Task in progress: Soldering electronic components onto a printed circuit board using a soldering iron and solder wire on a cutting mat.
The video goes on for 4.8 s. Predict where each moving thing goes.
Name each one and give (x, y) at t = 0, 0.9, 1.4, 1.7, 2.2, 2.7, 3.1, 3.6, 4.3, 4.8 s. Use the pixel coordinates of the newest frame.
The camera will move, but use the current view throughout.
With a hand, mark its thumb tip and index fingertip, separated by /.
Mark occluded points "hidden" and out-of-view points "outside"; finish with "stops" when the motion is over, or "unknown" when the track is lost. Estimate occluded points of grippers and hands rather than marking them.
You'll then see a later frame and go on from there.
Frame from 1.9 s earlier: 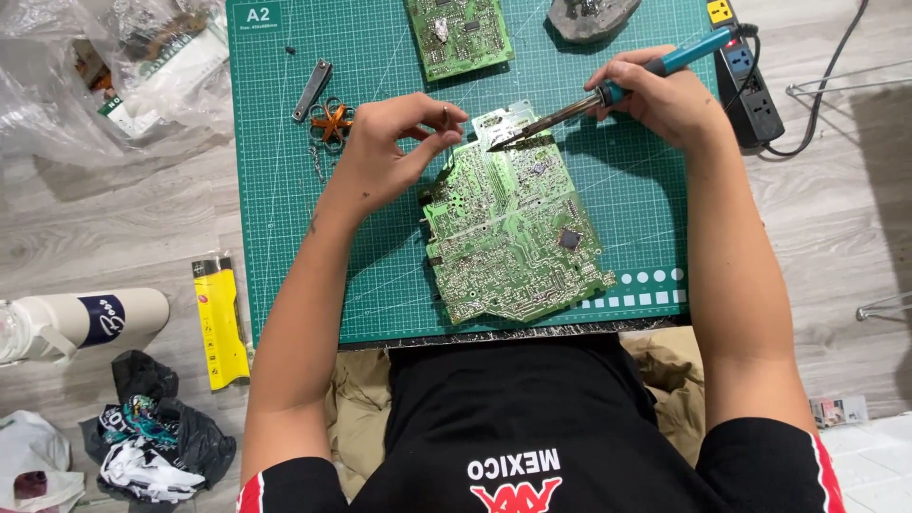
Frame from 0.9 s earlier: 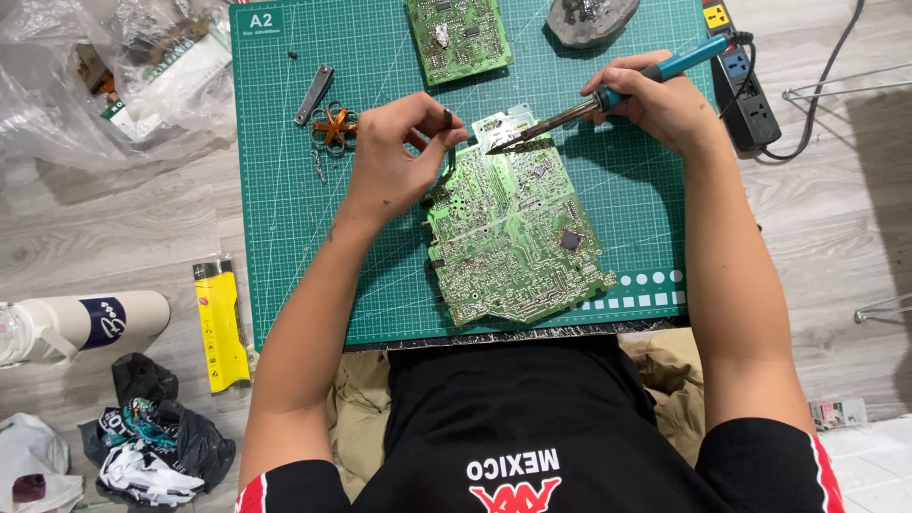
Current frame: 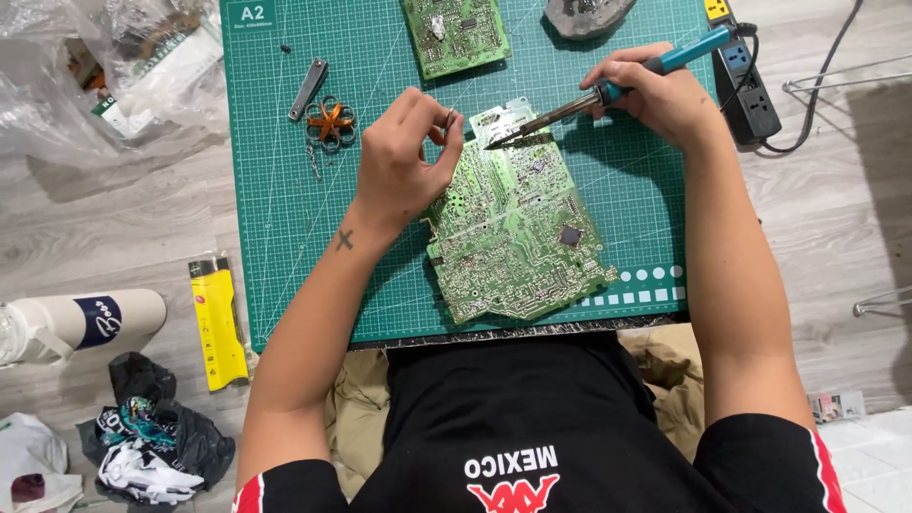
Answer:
metal tweezers: (452, 125) hidden hidden hidden hidden hidden (416, 116) (422, 114) (437, 124) (429, 122)
left hand: (457, 119)/(449, 131) (453, 116)/(461, 105) (387, 96)/(404, 106) (404, 107)/(417, 114) (446, 126)/(454, 141) (408, 114)/(438, 114) (412, 90)/(440, 77) (436, 121)/(446, 104) (454, 141)/(455, 130) (452, 135)/(450, 126)

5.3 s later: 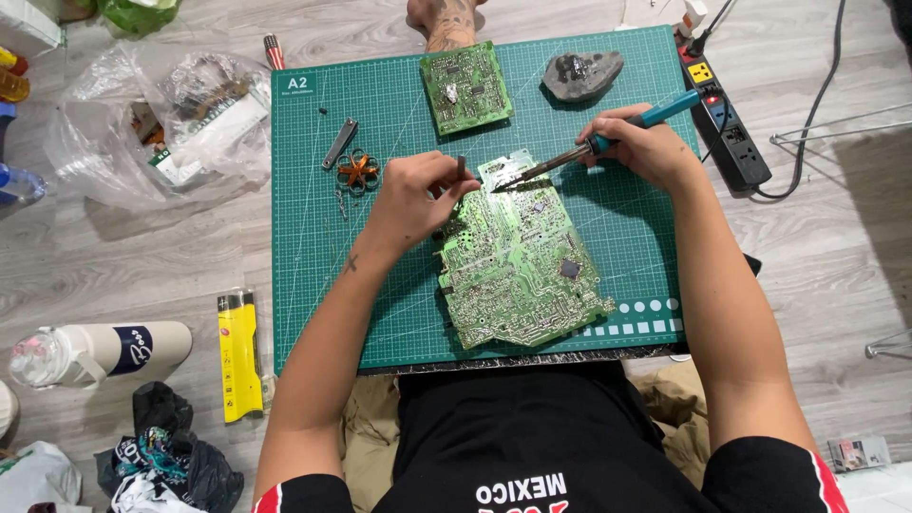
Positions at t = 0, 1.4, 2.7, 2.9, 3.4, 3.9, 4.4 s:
metal tweezers: (460, 175) (443, 174) (449, 170) (448, 171) (447, 174) (438, 167) (445, 179)
left hand: (476, 181)/(469, 182) (462, 188)/(462, 177) (460, 173)/(447, 188) (461, 176)/(449, 189) (461, 180)/(450, 186) (456, 165)/(446, 171) (463, 190)/(464, 180)
right hand: (598, 122)/(584, 137) (593, 126)/(579, 139) (599, 126)/(586, 138) (598, 132)/(588, 145) (596, 135)/(587, 148) (598, 130)/(606, 133) (598, 132)/(605, 139)

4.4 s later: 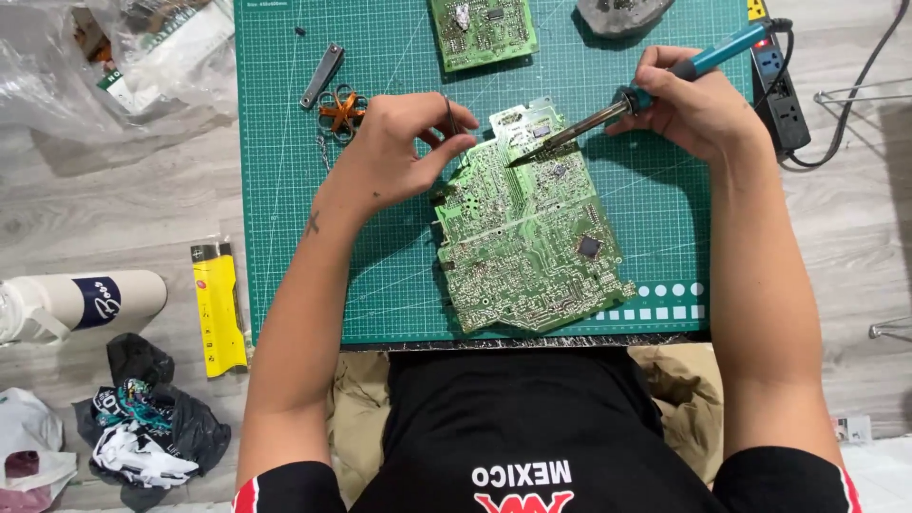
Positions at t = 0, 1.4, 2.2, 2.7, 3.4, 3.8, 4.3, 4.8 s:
metal tweezers: (452, 125) (466, 125) (478, 132) (466, 141) (468, 117) (465, 123) (451, 121) (435, 109)
left hand: (473, 141)/(475, 129) (480, 140)/(474, 138) (485, 132)/(464, 144) (478, 129)/(458, 141) (484, 114)/(477, 112) (481, 119)/(487, 119) (464, 124)/(475, 96) (441, 90)/(457, 81)
right hand: (638, 74)/(644, 83) (625, 75)/(624, 84) (631, 75)/(632, 84) (631, 79)/(630, 90) (630, 71)/(629, 86) (631, 72)/(629, 90) (625, 84)/(626, 91) (625, 64)/(614, 71)

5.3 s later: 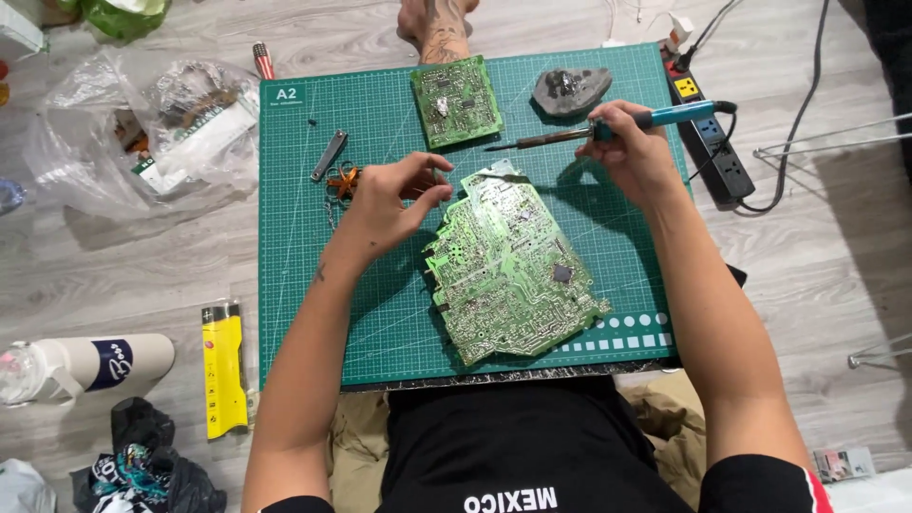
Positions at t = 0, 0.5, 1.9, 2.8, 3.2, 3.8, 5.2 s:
teal-handled soldering iron: (601, 131) (611, 120) (620, 153) (635, 140) (613, 149) (602, 148) (593, 149)
large green circuit board: (509, 268) (509, 268) (493, 256) (502, 267) stops
left hand: (445, 188)/(449, 165) (457, 192)/(457, 177) (461, 180)/(463, 176) (457, 169)/(456, 160) (460, 175)/(459, 166) (455, 173)/(445, 171) (436, 163)/(425, 160)
right hand: (606, 106)/(591, 116) (618, 98)/(603, 105) (606, 138)/(594, 158) (643, 102)/(605, 123) (623, 111)/(585, 132) (586, 142)/(580, 146) (600, 133)/(590, 138)

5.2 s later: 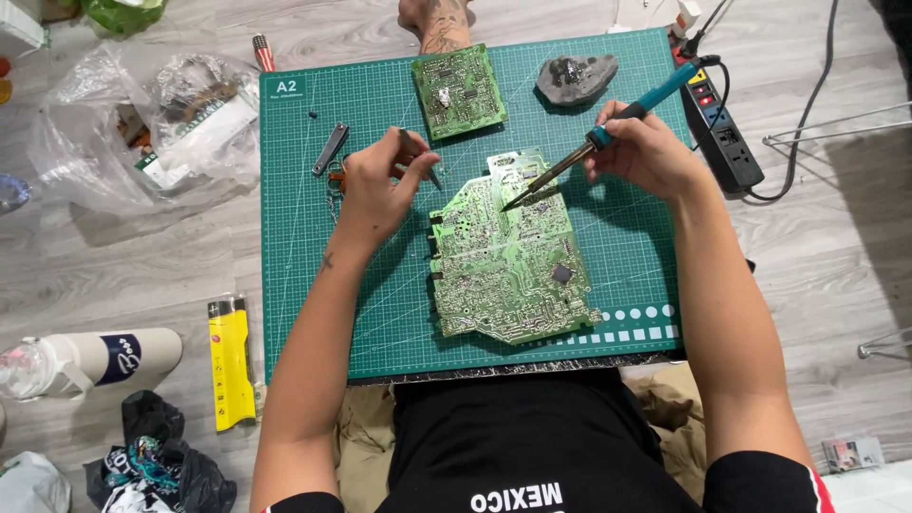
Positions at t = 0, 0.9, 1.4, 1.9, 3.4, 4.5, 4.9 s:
teal-handled soldering iron: (600, 137) (587, 146) (592, 146) (578, 152) stops
metal tweezers: (423, 161) (424, 189) stops
left hand: (439, 153)/(428, 151) (586, 499)/(582, 502) unknown
right hand: (607, 120)/(597, 125) (596, 132)/(618, 158) (624, 85)/(628, 138) (641, 93)/(608, 115) (459, 245)/(451, 239) (453, 242)/(454, 246) (449, 242)/(437, 237)

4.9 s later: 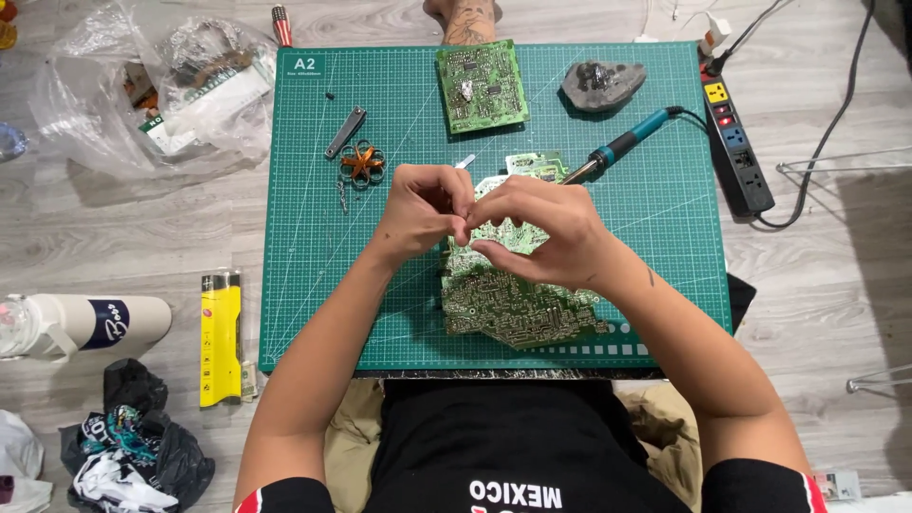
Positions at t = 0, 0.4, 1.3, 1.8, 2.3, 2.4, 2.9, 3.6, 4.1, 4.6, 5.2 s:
metal tweezers: (460, 165) (460, 165) (460, 165) (457, 173) (457, 159) (457, 154) (466, 159) (485, 171) (484, 170) (487, 166) (493, 167)
left hand: (473, 235)/(459, 217) (436, 146)/(443, 164) (432, 133)/(435, 133) (452, 171)/(450, 160) (448, 170)/(454, 141) (450, 167)/(457, 146) (459, 158)/(453, 145) (476, 166)/(485, 142) (476, 170)/(489, 140) (491, 172)/(499, 152) (495, 177)/(493, 170)
right hand: (480, 233)/(470, 226) (559, 148)/(551, 155) (743, 71)/(711, 74) (742, 67)/(714, 72) (767, 68)/(729, 86) (765, 62)/(732, 99) (723, 72)/(749, 36) (719, 71)/(733, 39) (719, 70)/(723, 42) (748, 57)/(764, 51) (743, 57)/(770, 46)

